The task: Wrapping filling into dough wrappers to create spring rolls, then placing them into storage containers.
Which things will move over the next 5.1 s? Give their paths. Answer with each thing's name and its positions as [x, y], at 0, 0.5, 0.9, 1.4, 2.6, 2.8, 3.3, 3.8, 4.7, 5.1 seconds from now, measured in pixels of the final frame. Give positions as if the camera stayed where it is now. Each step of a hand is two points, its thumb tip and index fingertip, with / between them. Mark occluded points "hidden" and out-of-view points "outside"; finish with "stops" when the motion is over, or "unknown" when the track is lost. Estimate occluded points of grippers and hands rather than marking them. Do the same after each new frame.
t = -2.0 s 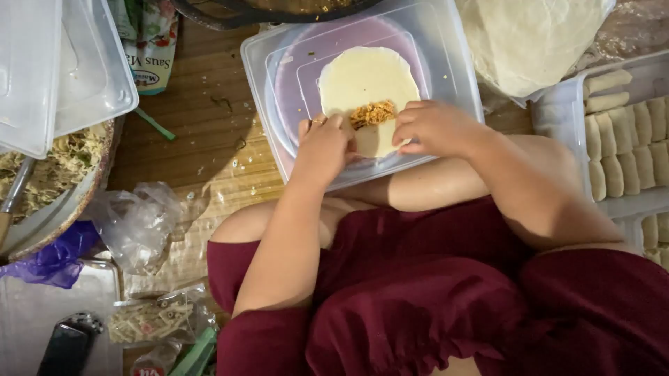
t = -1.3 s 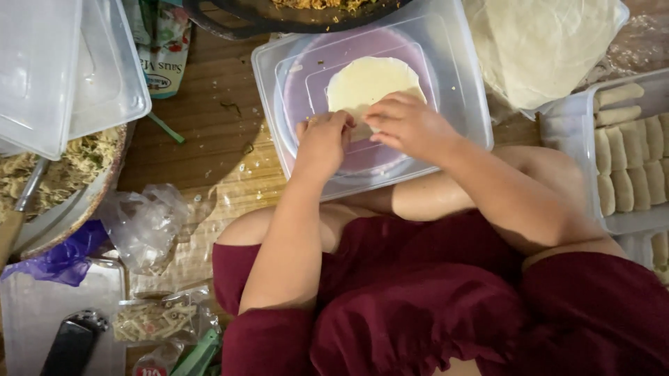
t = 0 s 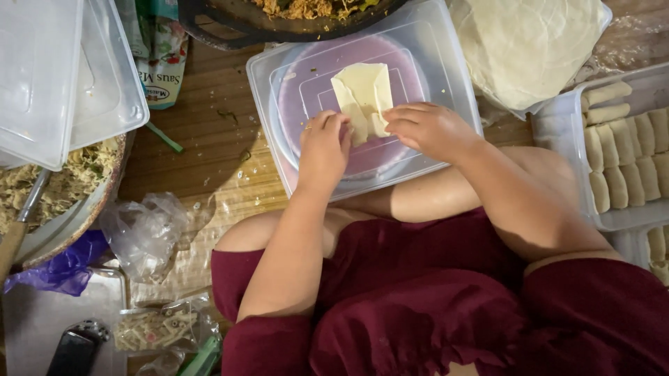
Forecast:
spring roll wrapper: [364, 101] [363, 102] [363, 99] [367, 82] [371, 69] [371, 63] [354, 77] [348, 75] [365, 61] [602, 45]
left hand: [350, 132]/[348, 123] [362, 149]/[359, 127] [359, 134]/[355, 118] [350, 108]/[346, 96] [344, 80]/[338, 73] [356, 87]/[346, 49] [359, 90]/[356, 68] [313, 75]/[351, 61] [314, 81]/[357, 64] [322, 73]/[353, 62]
right hand: [397, 127]/[388, 125] [379, 139]/[377, 120] [380, 124]/[380, 108] [394, 94]/[389, 82] [395, 82]/[379, 58] [386, 79]/[375, 46] [371, 121]/[366, 52] [358, 119]/[354, 54] [373, 99]/[365, 59] [522, 65]/[521, 42]

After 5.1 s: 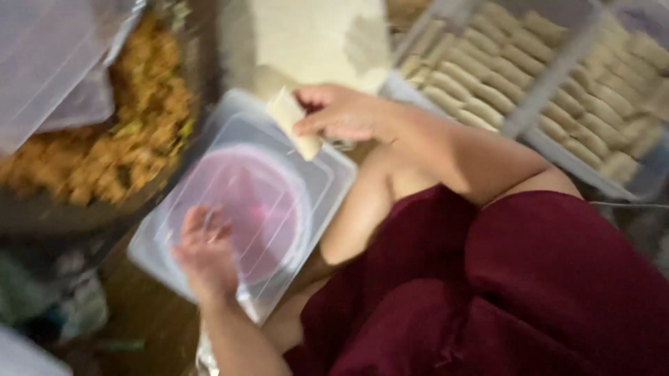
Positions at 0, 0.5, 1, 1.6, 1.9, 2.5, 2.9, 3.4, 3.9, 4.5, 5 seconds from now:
spring roll wrapper: [294, 123] [495, 40] [471, 50] stops
spring roll wrapper: hidden hidden hidden hidden hidden hidden [326, 70] [309, 67] [339, 96] [349, 167] [299, 239]
left hand: [167, 251]/[195, 210] [186, 234]/[176, 218] [175, 241]/[172, 221] [167, 273]/[155, 262] [171, 262]/[160, 253] [183, 253]/[175, 242] [183, 247]/[176, 236] [177, 251]/[172, 238] [185, 249]/[179, 241] [270, 245]/[247, 231] [254, 275]/[252, 267]
right hand: [297, 129]/[285, 111] [487, 61]/[489, 47] [479, 71]/[482, 55] [298, 89]/[284, 55] [286, 88]/[275, 59] [297, 76]/[290, 66] [305, 59]/[304, 51] [315, 64]/[294, 54] [340, 113]/[333, 111] [316, 159]/[318, 147] [281, 239]/[285, 235]

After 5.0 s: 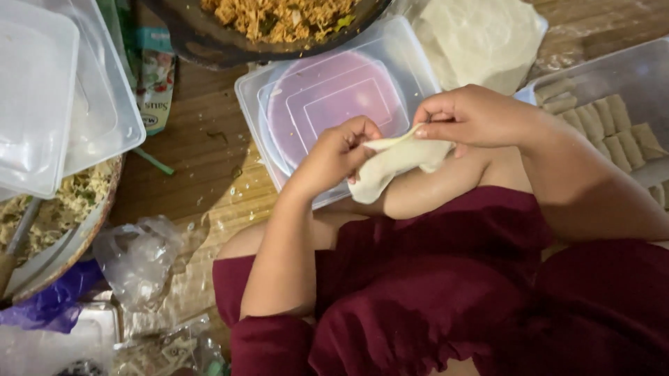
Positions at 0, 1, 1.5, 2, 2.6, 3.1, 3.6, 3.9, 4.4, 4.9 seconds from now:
spring roll wrapper: [397, 162] [350, 117] stops
portion of orange shredded filling: hidden hidden hidden hidden outside outside [353, 131] [357, 135] [361, 133] [354, 135]
left hand: [372, 152]/[377, 143] [361, 184]/[349, 173] [300, 115]/[279, 90] [303, 104]/[287, 83] [305, 103]/[292, 84] [300, 116]/[287, 100] [314, 132]/[307, 117] [339, 151]/[332, 114] [343, 141]/[338, 125] [335, 139]/[335, 131]
right hand: [426, 135]/[426, 136] [390, 159]/[387, 146] outside outside outside outside [362, 133]/[357, 116] [371, 135]/[365, 126] [412, 86]/[410, 75] [363, 121]/[355, 118]

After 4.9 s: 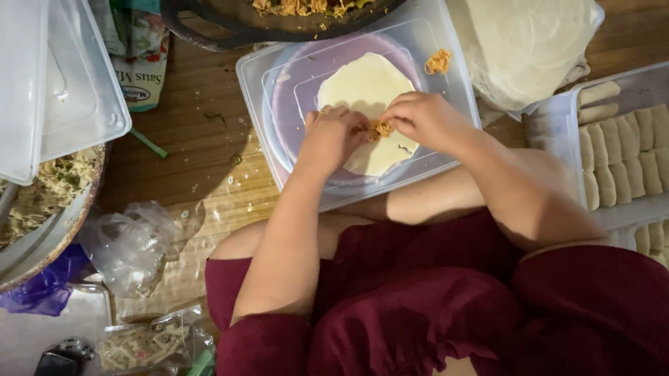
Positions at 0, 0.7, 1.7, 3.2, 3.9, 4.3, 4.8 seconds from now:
spring roll wrapper: [369, 111] [369, 111] [369, 111] [369, 111] [370, 106] [364, 98] [368, 96]
left hand: [364, 136]/[364, 128] [353, 124]/[348, 115] [344, 132]/[339, 125] [356, 133]/[359, 124] [352, 151]/[347, 144] [347, 131]/[347, 126] [336, 135]/[329, 130]
right hand: [395, 119]/[387, 115] outside [439, 3]/outside [450, 65]/[445, 59] [398, 158]/[401, 152] [391, 109]/[393, 108] [368, 146]/[357, 129]

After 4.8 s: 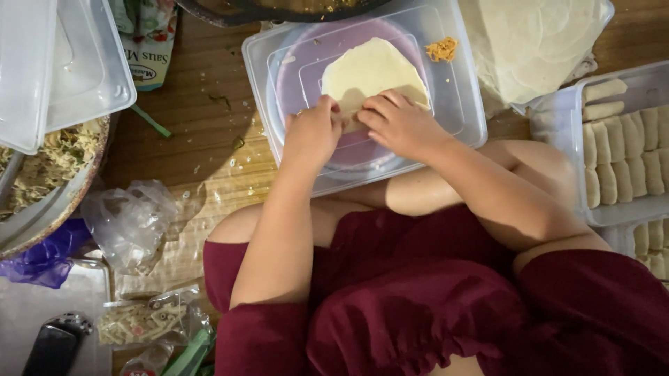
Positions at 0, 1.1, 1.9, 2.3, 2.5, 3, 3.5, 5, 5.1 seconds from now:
spring roll wrapper: [374, 84] [376, 79] [376, 83] [377, 73] [373, 69] [380, 65] [387, 83] [358, 84] [365, 80]
left hand: [340, 122]/[334, 116] [374, 132]/[371, 111] [370, 125]/[368, 103] [372, 107]/[362, 99] [357, 97]/[355, 87] [363, 86]/[362, 65] [371, 104]/[363, 90] [289, 87]/[358, 53] [290, 76]/[371, 53]
right hand: [373, 133]/[363, 115] [394, 113]/[392, 110] [390, 127]/[387, 100] [397, 95]/[390, 99] [401, 89]/[394, 77] [400, 87]/[384, 63] [405, 96]/[402, 82] [363, 142]/[375, 60] [361, 137]/[368, 60]

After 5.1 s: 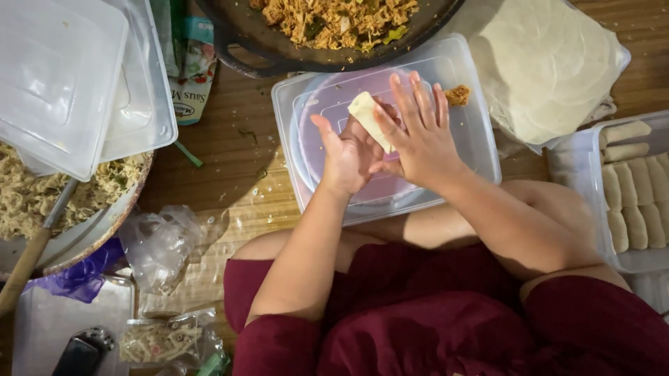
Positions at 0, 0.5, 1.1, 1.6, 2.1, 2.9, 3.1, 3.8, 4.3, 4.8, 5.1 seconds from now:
spring roll wrapper: [372, 121] [483, 138] outside outside hidden hidden hidden hidden hidden hidden hidden
spring roll wrapper: hidden hidden hidden hidden hidden [552, 57] [552, 57] [528, 61] [544, 85] [579, 137] [460, 181]
left hand: [306, 119]/[378, 97] [413, 128]/[456, 153] [380, 105]/[384, 89] [377, 106]/[381, 92] [362, 118]/[364, 106] [377, 116]/[373, 101] [379, 116]/[375, 102] [382, 121]/[383, 109] [381, 120]/[381, 111] [405, 142]/[407, 125] [450, 195]/[452, 150]
right hand: [368, 170]/[373, 106] [511, 143]/[495, 130] outside outside [504, 49]/[525, 7] [519, 33]/[518, 26] [525, 32]/[529, 30] [532, 62]/[525, 42] [547, 91]/[548, 84] [599, 116]/[587, 106] [493, 160]/[489, 147]

